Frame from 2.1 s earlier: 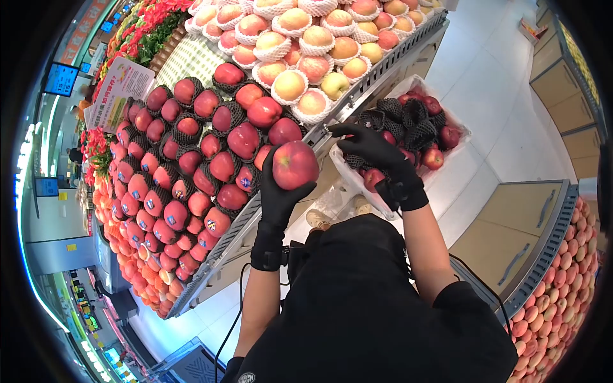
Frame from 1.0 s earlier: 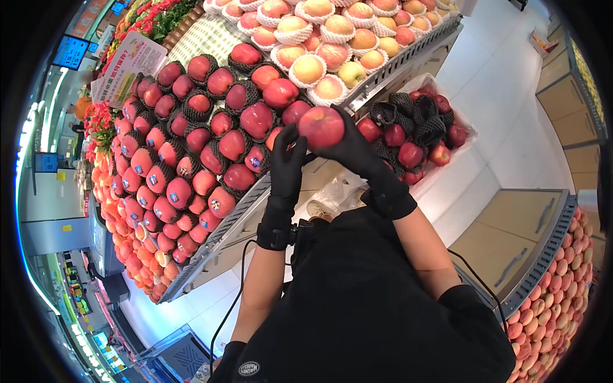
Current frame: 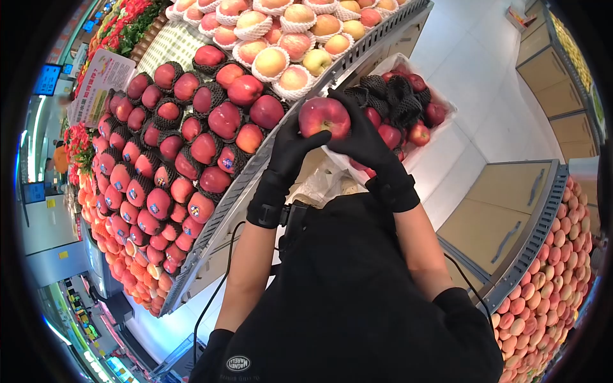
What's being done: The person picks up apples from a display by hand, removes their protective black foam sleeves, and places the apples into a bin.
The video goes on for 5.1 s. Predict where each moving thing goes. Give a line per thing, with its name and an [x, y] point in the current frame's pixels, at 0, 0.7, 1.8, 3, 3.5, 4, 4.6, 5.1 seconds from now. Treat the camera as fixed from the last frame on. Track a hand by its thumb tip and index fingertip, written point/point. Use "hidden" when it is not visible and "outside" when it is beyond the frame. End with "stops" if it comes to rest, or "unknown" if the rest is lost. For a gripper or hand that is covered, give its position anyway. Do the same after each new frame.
red apple: [324, 120] [332, 125] [348, 123] [418, 110] [419, 110] [416, 108] [416, 108] hidden
left hand: [327, 132]/[320, 113] [332, 148]/[311, 104] [328, 125]/[339, 137] [258, 169]/[274, 171] [256, 164]/[273, 166] [234, 173]/[247, 182] [191, 181]/[201, 182] [176, 197]/[179, 194]
right hand: [325, 141]/[334, 96] [343, 143]/[333, 96] [339, 144]/[348, 104] [411, 98]/[428, 107] [428, 98]/[434, 107] [416, 98]/[415, 102] [319, 98]/[323, 103] [245, 114]/[244, 112]

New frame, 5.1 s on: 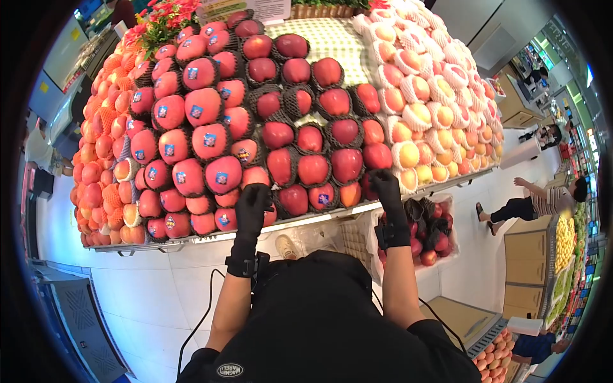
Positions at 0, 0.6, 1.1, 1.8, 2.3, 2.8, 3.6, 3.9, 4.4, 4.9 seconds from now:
dark red apple: [238, 19] [238, 19] [238, 19] [238, 19] [238, 19] [238, 19] [230, 20] [234, 20] [232, 17] [238, 7]
left hand: [264, 190]/[265, 189] [268, 177]/[266, 169] [279, 169]/[274, 161] [275, 162]/[271, 155] [267, 161]/[266, 153] stops
right hand: [372, 178]/[371, 174] [351, 155]/[353, 166] [334, 125]/[336, 130] [298, 76]/[293, 55] [266, 52]/[258, 38] [248, 24]/[256, 20] [229, 14]/[231, 15] [232, 14]/[233, 14] [228, 13]/[231, 14] [235, 2]/[238, 5]

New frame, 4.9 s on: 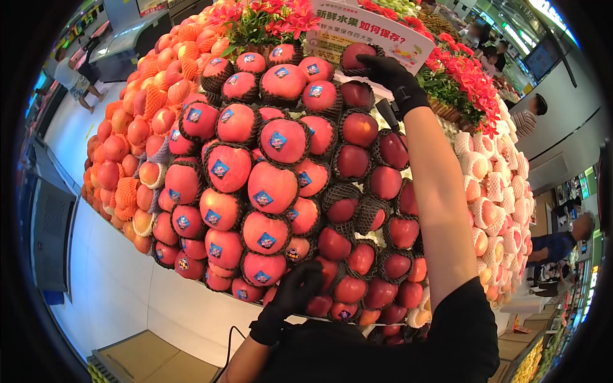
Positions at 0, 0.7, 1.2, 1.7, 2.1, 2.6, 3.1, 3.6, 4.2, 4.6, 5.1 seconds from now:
dark red apple: [358, 57] [398, 177] [374, 276] [377, 282] [376, 288] [377, 285] [374, 291] [372, 302] [372, 330] [395, 344] [417, 359]
black foam sleeve: [355, 67] [392, 186] [370, 284] [370, 275] [368, 279] [364, 275] [349, 287] [331, 287] [346, 304] [373, 323] hidden
left hand: [318, 280]/[319, 270] [326, 279]/[329, 266] [376, 297]/[376, 274] [365, 291]/[359, 265] [357, 292]/[358, 281] [355, 292]/[357, 283] [346, 296]/[351, 284] [317, 286]/[328, 278] [339, 304]/[348, 300] [374, 331]/[378, 321] [393, 337]/[394, 328]
right hand: [361, 54]/[358, 56] [414, 189]/[402, 171] [403, 285]/[396, 264] [387, 312]/[402, 279] [376, 317]/[397, 278] [374, 311]/[396, 275] [383, 303]/[385, 279] [393, 310]/[374, 292] [372, 344]/[385, 315] [391, 356]/[406, 329] [420, 361]/[422, 353]

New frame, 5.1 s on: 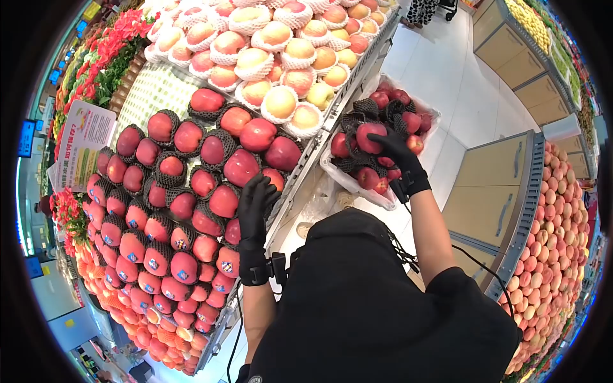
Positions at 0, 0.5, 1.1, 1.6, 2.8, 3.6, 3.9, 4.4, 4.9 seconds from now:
dark red apple: [371, 137] [365, 155] [365, 156] [365, 156] hidden hidden hidden hidden hidden
left hand: [260, 186]/[262, 176] [272, 188]/[276, 181] [246, 202]/[259, 207] [223, 232]/[233, 245] [183, 266]/[187, 259] [180, 254]/[182, 247] [177, 258]/[177, 253] [160, 262]/[157, 260] [153, 261]/[152, 259]
right hand: [371, 135]/[370, 126] [362, 150]/[371, 152] [383, 133]/[382, 139] [353, 132]/[353, 134] [231, 144]/[237, 150] [169, 150]/[167, 146] [140, 157]/[138, 147] [106, 151]/[106, 143] [95, 171]/[95, 156]

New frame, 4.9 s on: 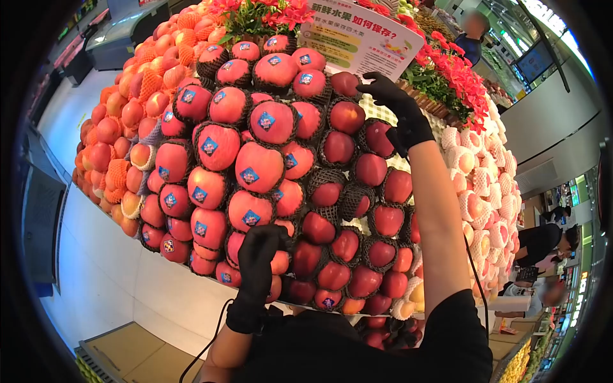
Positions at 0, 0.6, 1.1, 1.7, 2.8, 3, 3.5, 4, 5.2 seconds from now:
dark red apple: [345, 84] [341, 81] [355, 77] [410, 126] [370, 269] [359, 272] [357, 293] [361, 301] [341, 273]
black foam sleeve: [352, 90] [343, 90] [351, 86] [396, 133] [372, 251] [362, 253] [364, 276] [368, 281] [356, 266]
left hand: [274, 240]/[277, 236] [271, 242]/[273, 235] [272, 244]/[275, 237] [297, 262]/[299, 254] [350, 278]/[351, 255] [346, 280]/[348, 261] [334, 278]/[340, 260] [349, 281]/[352, 271] [347, 292]/[337, 259]
right hand: [356, 88]/[364, 78] [335, 90]/[341, 71] [347, 87]/[362, 70] [402, 140]/[414, 117] [378, 293]/[397, 251] [374, 289]/[387, 248] [371, 325]/[378, 282] [365, 321]/[375, 279] [363, 286]/[370, 265]

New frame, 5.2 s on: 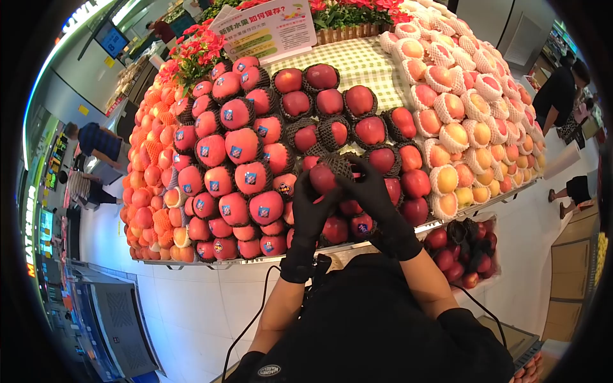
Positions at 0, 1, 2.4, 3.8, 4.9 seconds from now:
dark red apple: [325, 178] [329, 184] [296, 204] [307, 215] [338, 249]
black foam sleeve: [338, 169] [353, 191] [335, 184] [347, 206] [428, 247]
left hand: [338, 191]/[318, 170] [336, 201]/[317, 172] [311, 228]/[286, 184] [320, 233]/[307, 205] [348, 266]/[321, 235]
right hand: [342, 176]/[346, 160] [352, 175]/[357, 164] [329, 195]/[333, 178] [346, 213]/[343, 201] [427, 242]/[420, 233]

